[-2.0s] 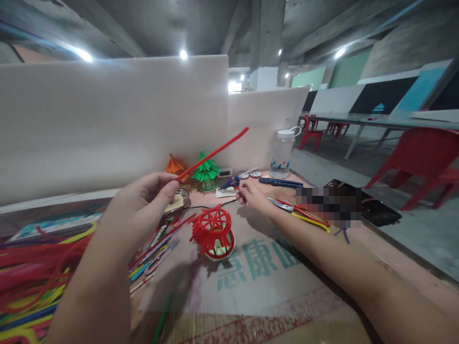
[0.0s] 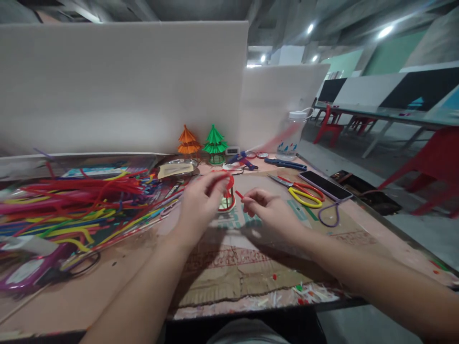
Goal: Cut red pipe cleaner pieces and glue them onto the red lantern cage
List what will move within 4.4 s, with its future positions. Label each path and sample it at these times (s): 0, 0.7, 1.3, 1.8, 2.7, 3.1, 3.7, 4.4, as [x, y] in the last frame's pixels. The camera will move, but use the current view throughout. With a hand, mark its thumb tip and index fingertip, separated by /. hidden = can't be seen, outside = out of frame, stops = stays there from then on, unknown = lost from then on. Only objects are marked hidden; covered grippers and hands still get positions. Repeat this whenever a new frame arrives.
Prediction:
long red pipe cleaner: [262, 148] [218, 168] [218, 167] [281, 160] [183, 144] [186, 150] [246, 175] [246, 146]
red lantern cage: [224, 195] [222, 193] [224, 194] [224, 191] [215, 190] [215, 173] stops
left hand: [223, 182]/[226, 176] [217, 183]/[209, 179] [218, 184]/[211, 180] [233, 185]/[236, 188] [202, 164]/[201, 162] [198, 167]/[202, 162] [230, 192]/[235, 192] [245, 165]/[254, 171]
right hand: [242, 199]/[242, 204] [232, 197]/[233, 205] [231, 196]/[233, 204] [242, 195]/[246, 203] [227, 205]/[228, 202] [225, 186]/[225, 182] [228, 199]/[228, 195] [238, 187]/[240, 190]

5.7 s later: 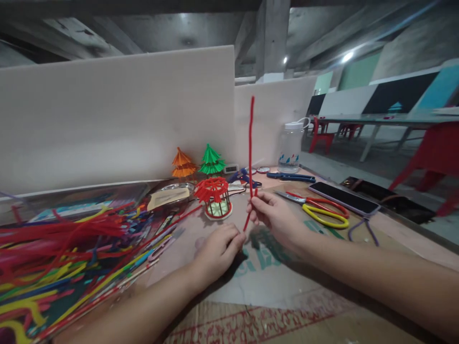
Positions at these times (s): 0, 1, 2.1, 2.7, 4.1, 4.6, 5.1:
long red pipe cleaner: [250, 162] [260, 160] [148, 194] [199, 163] [220, 175] [220, 191] [221, 178]
short red pipe cleaner piece: [256, 192] [264, 184] [238, 217] [239, 220] [240, 235] [241, 231] [242, 231]
left hand: [245, 236]/[241, 253] [237, 231]/[242, 234] [235, 219]/[238, 229] [238, 222]/[237, 238] [241, 228]/[244, 236] [239, 225]/[241, 232] [244, 232]/[246, 239]
right hand: [249, 199]/[251, 203] [253, 191]/[256, 195] [235, 220]/[239, 228] [234, 224]/[237, 233] [240, 239]/[244, 234] [237, 243]/[239, 229] [235, 242]/[236, 227]

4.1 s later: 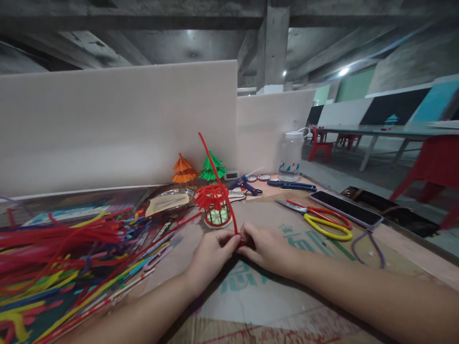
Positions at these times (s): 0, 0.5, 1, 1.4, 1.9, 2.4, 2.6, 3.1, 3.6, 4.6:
long red pipe cleaner: [221, 182] [221, 197] [222, 184] [221, 187] [226, 184] [215, 183] [211, 182] [200, 178] [218, 159] [220, 183]
left hand: [241, 236]/[244, 246] [239, 233]/[241, 241] [244, 241]/[246, 248] [242, 237]/[243, 246] [245, 242]/[248, 252] [246, 243]/[247, 249] [245, 238]/[241, 244] [244, 235]/[238, 240] [241, 234]/[239, 241] [241, 231]/[239, 237]
right hand: [239, 248]/[244, 242] [237, 252]/[239, 237] [235, 251]/[236, 236] [235, 235]/[241, 233] [236, 236]/[241, 235] [235, 239]/[238, 236] [232, 240]/[233, 232] [232, 244]/[234, 247] [236, 241]/[237, 250] unknown

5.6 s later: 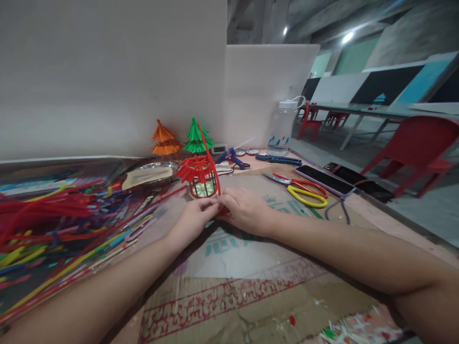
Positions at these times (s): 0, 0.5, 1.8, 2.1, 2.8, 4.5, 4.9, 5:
long red pipe cleaner: [211, 159] [211, 153] [215, 159] [216, 160] [218, 161] [223, 160] stops
red and yellow scissors: [302, 190] [302, 190] [302, 190] [302, 190] [302, 190] [288, 201] [269, 192] [260, 187]
right hand: [216, 213]/[218, 207] [216, 219]/[218, 210] [286, 183]/[283, 179] [282, 181]/[285, 180] [273, 169]/[276, 173] [277, 198]/[273, 193] [266, 189]/[260, 188] [260, 186]/[255, 184]

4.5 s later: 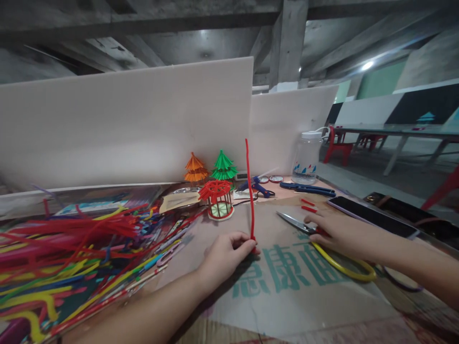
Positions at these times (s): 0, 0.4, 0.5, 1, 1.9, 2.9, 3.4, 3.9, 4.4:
long red pipe cleaner: [251, 191] [254, 190] [250, 189] [251, 181] [252, 173] [247, 187] [254, 188] [256, 201] [255, 197]
red and yellow scissors: [326, 241] [301, 227] [290, 220] stops
left hand: [261, 241]/[257, 249] [261, 240]/[258, 249] [260, 240]/[257, 249] [256, 243]/[259, 250] [257, 245]/[260, 249] [260, 247]/[260, 259] [258, 247]/[259, 252] [259, 244]/[259, 257] [259, 245]/[260, 256]
right hand: [312, 236]/[305, 228] [296, 222]/[289, 220] [290, 218]/[283, 215] [246, 237]/[253, 240] [252, 228]/[254, 229] [249, 242]/[249, 244] [249, 237]/[255, 240] [249, 234]/[254, 236] [249, 234]/[254, 235]

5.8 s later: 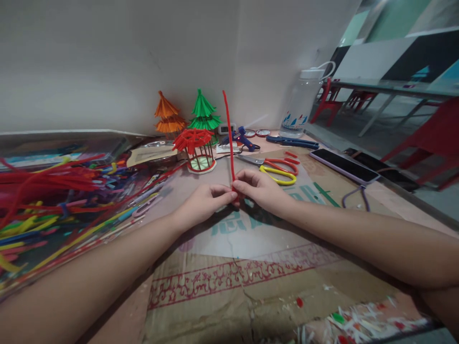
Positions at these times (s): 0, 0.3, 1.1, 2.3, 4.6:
long red pipe cleaner: [231, 140] [234, 137] [235, 139] [245, 123] [236, 136]
right hand: [230, 183]/[236, 186] [230, 186]/[237, 186] [230, 184]/[236, 188] [232, 183]/[236, 186] [274, 175]/[267, 162]

